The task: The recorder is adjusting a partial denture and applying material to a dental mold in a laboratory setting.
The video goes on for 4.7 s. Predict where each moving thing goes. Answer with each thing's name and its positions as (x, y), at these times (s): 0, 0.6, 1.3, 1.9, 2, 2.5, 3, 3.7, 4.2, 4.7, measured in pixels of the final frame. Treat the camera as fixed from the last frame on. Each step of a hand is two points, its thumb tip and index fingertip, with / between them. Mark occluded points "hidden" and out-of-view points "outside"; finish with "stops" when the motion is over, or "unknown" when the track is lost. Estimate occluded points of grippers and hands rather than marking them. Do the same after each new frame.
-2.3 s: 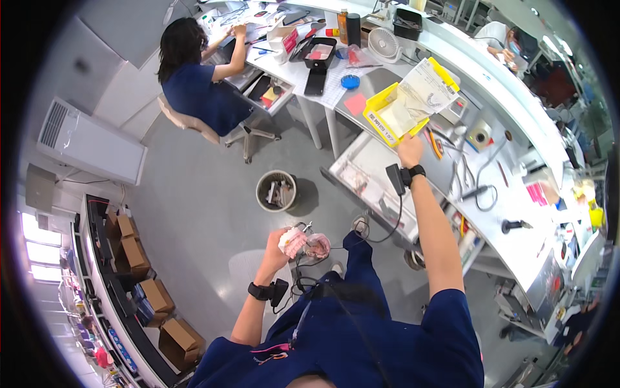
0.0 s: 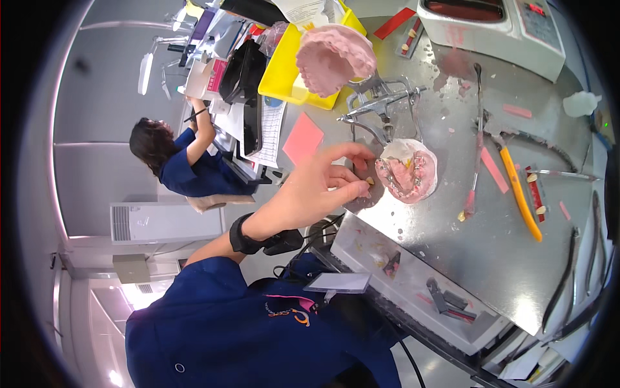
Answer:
printed order form with dental diagram: (310, 10) (310, 10) (310, 10) (310, 10) (310, 10) (310, 10) (310, 10) outside outside outside
left hand: (362, 189)/(371, 159) (303, 145)/(319, 148) (288, 210)/(296, 221) outside outside outside (238, 87)/(246, 72) (341, 15)/outside (298, 3)/outside (319, 23)/(319, 16)
right hand: (422, 303)/(425, 304) (428, 311)/(429, 311) (420, 332)/(419, 332) (471, 375)/(470, 372) (459, 377)/(458, 371) (423, 322)/(425, 314) (411, 343)/(416, 330) (352, 243)/(346, 236) (322, 184)/(317, 182) (320, 181)/(316, 179)

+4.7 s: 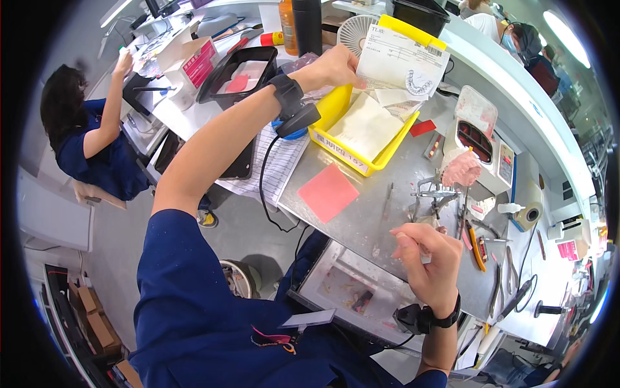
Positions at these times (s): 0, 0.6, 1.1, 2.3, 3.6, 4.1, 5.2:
left hand: (363, 87)/(361, 79) (363, 70)/(356, 56) (392, 106)/(374, 87) (395, 102)/(379, 89) (392, 100)/(377, 90) (392, 97)/(380, 89) (396, 101)/(378, 87)
right hand: (402, 239)/(398, 236) (431, 234)/(426, 232) (526, 188)/(517, 180) (504, 182)/(496, 178) stops

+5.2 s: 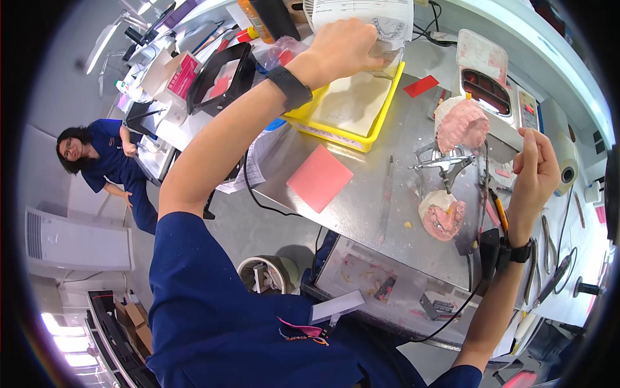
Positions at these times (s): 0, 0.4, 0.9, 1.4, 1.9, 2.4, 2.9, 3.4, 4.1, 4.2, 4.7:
small paper slip with red writing: (386, 60) (386, 59) (382, 59) (373, 54) (375, 51) (376, 48) (379, 50) (377, 54) stops
left hand: (382, 62)/(357, 52) (385, 61)/(358, 49) (377, 57)/(359, 46) (366, 37)/(356, 31) (374, 31)/(368, 27) (370, 26)/(371, 23) (370, 28)/(378, 30) (368, 35)/(381, 34) (365, 37)/(379, 35) (366, 37)/(379, 35) (370, 37)/(379, 33)

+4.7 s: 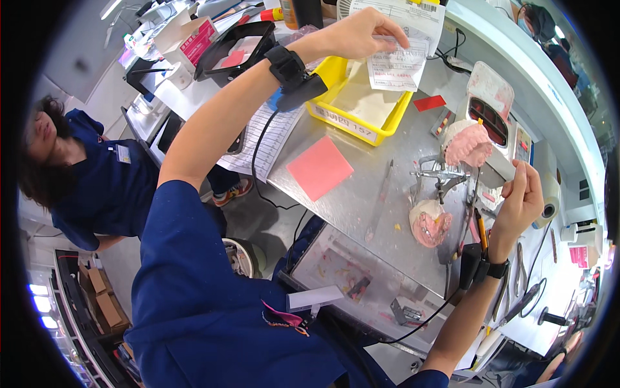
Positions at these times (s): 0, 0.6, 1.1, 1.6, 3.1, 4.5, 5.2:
small paper slip with red writing: (397, 66) (386, 72) (391, 61) (384, 59) (400, 67) (401, 66) (385, 63)
left hand: (397, 47)/(406, 46) (395, 48)/(401, 41) (390, 49)/(402, 42) (375, 41)/(382, 40) (426, 120)/(428, 98) (410, 101)/(404, 73) (411, 96)/(413, 66)

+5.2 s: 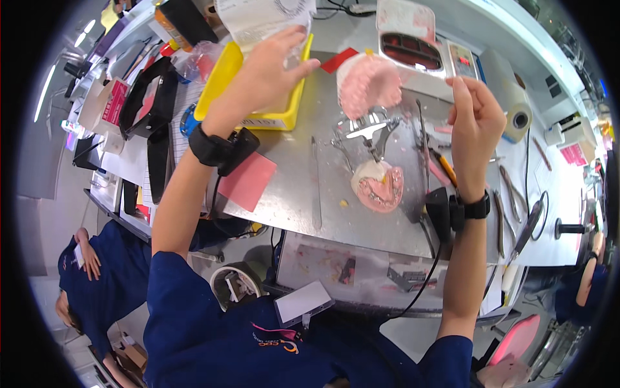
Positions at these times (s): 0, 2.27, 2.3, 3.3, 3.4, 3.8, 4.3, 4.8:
small paper slip with red writing: (276, 44) (289, 39) stops
left hand: (311, 63)/(303, 33) (288, 46)/(289, 41) (288, 46)/(289, 42) (310, 74)/(300, 78) stops
right hand: (459, 83)/(449, 84) (478, 101)/(465, 105) stops

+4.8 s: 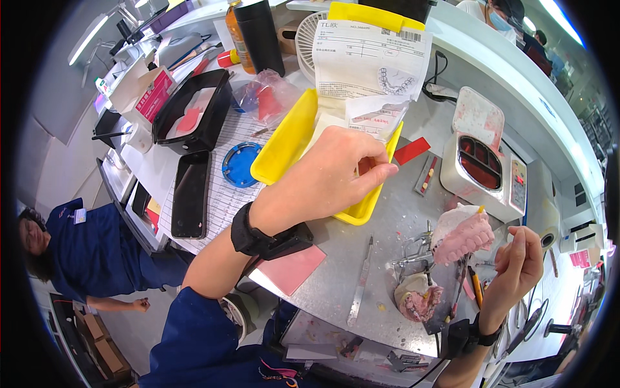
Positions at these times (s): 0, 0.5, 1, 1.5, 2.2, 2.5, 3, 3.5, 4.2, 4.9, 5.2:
metal articulator with pink dental casts: (425, 261) (425, 261) (425, 261) (425, 261) (425, 261) (425, 261) (425, 261) (425, 261) (425, 261) (441, 267) (435, 272)
left hand: (390, 172)/(379, 169) (390, 172)/(379, 169) (376, 163)/(370, 162) (379, 163)/(375, 153) (381, 159)/(375, 154) (360, 154)/(366, 102) unknown
right hand: (522, 232)/(510, 232) (522, 233)/(510, 232) (521, 229)/(512, 225) (524, 225)/(514, 217) (520, 220)/(509, 216) (511, 217)/(501, 214) (496, 211)/(487, 211) (499, 211)/(490, 207) (499, 225)/(492, 222) (440, 294)/(433, 286) (430, 305)/(427, 297)

